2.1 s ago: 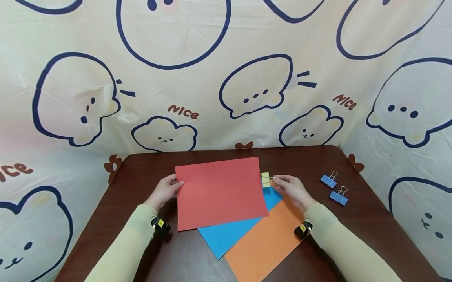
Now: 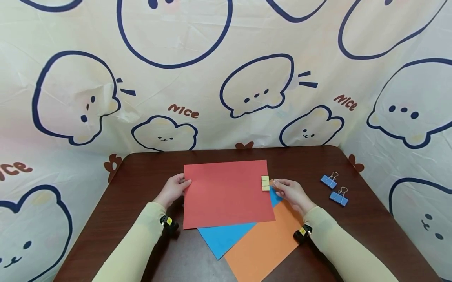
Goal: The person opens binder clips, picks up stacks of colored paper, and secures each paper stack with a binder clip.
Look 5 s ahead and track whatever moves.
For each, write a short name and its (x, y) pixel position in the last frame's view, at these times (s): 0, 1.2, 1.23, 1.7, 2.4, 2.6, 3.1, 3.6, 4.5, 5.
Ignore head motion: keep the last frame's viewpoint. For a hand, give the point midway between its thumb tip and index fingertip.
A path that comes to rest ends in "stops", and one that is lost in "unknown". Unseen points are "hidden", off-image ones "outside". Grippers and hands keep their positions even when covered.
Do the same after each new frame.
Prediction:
yellow binder clip: (266, 183) (267, 183) (267, 183) (268, 183) (268, 184) (269, 185) (268, 186) (269, 189) (268, 192) (267, 192)
left hand: (187, 178) (189, 178) (189, 178) (189, 179) (189, 180) (189, 182) (189, 184) stops
right hand: (270, 181) (271, 181) (271, 181) (271, 181) (272, 181) (272, 182) (271, 184) (272, 187) (272, 190) (271, 191)

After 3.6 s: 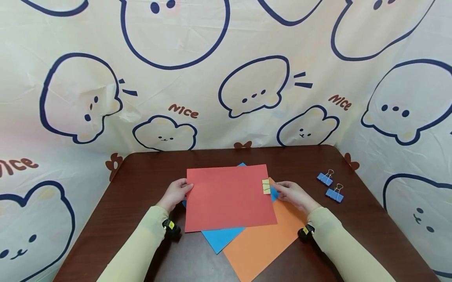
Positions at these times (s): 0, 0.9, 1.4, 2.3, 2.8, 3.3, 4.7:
red paper stack: (230, 197) (228, 200) (227, 200) (226, 202) (226, 202) (221, 199) (218, 200)
yellow binder clip: (266, 186) (265, 190) (265, 190) (262, 190) (262, 190) (255, 185) (251, 183)
left hand: (189, 184) (188, 185) (188, 185) (187, 187) (186, 190) (179, 191) (205, 213)
right hand: (270, 185) (269, 188) (269, 189) (265, 203) stops

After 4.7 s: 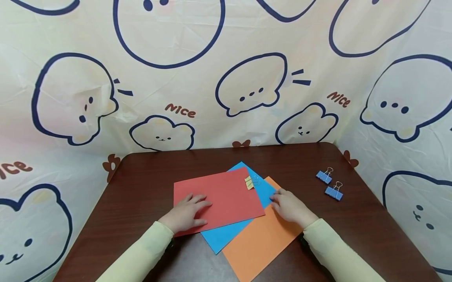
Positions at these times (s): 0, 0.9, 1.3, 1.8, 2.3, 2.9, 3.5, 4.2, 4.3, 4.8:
red paper stack: (216, 200) (215, 200) (211, 197) (206, 196) (200, 194) (195, 192) (190, 193) (184, 192) (183, 192) (179, 192)
yellow binder clip: (249, 183) (248, 182) (242, 178) (236, 174) (229, 170) (221, 166) (214, 164) (205, 162) (203, 162) (197, 161)
left hand: (204, 214) (203, 214) (200, 211) (196, 209) (192, 207) (189, 205) (186, 204) (182, 203) stops

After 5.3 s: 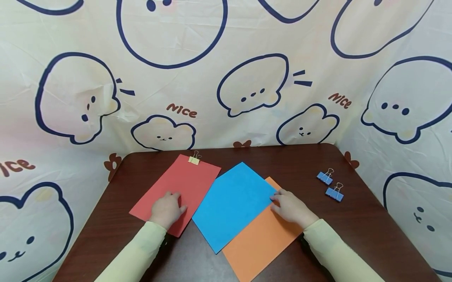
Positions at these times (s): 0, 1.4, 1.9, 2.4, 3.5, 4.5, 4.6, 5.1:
red paper stack: (177, 192) (175, 194) (175, 195) (174, 195) (168, 189) (157, 186) (156, 186) (151, 185)
yellow binder clip: (194, 161) (184, 161) (184, 161) (184, 161) (175, 158) (164, 157) (163, 157) (159, 156)
left hand: (178, 203) (175, 209) (180, 216) (180, 217) (176, 210) (165, 206) (164, 206) (159, 205)

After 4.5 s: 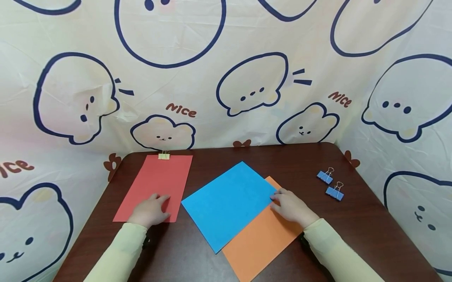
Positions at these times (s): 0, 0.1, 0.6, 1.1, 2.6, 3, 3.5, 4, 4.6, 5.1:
red paper stack: (157, 186) (156, 186) (151, 185) (146, 184) (143, 185) stops
yellow binder clip: (164, 157) (163, 157) (159, 156) (154, 155) (150, 155) stops
left hand: (165, 206) (164, 206) (159, 205) (154, 203) (150, 202) stops

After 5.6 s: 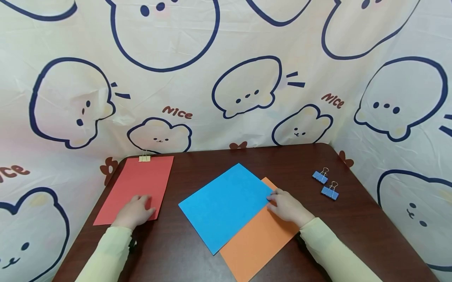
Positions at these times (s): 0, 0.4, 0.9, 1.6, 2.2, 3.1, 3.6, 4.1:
left hand: (148, 203) (158, 200) (175, 211) (192, 222) (200, 221) stops

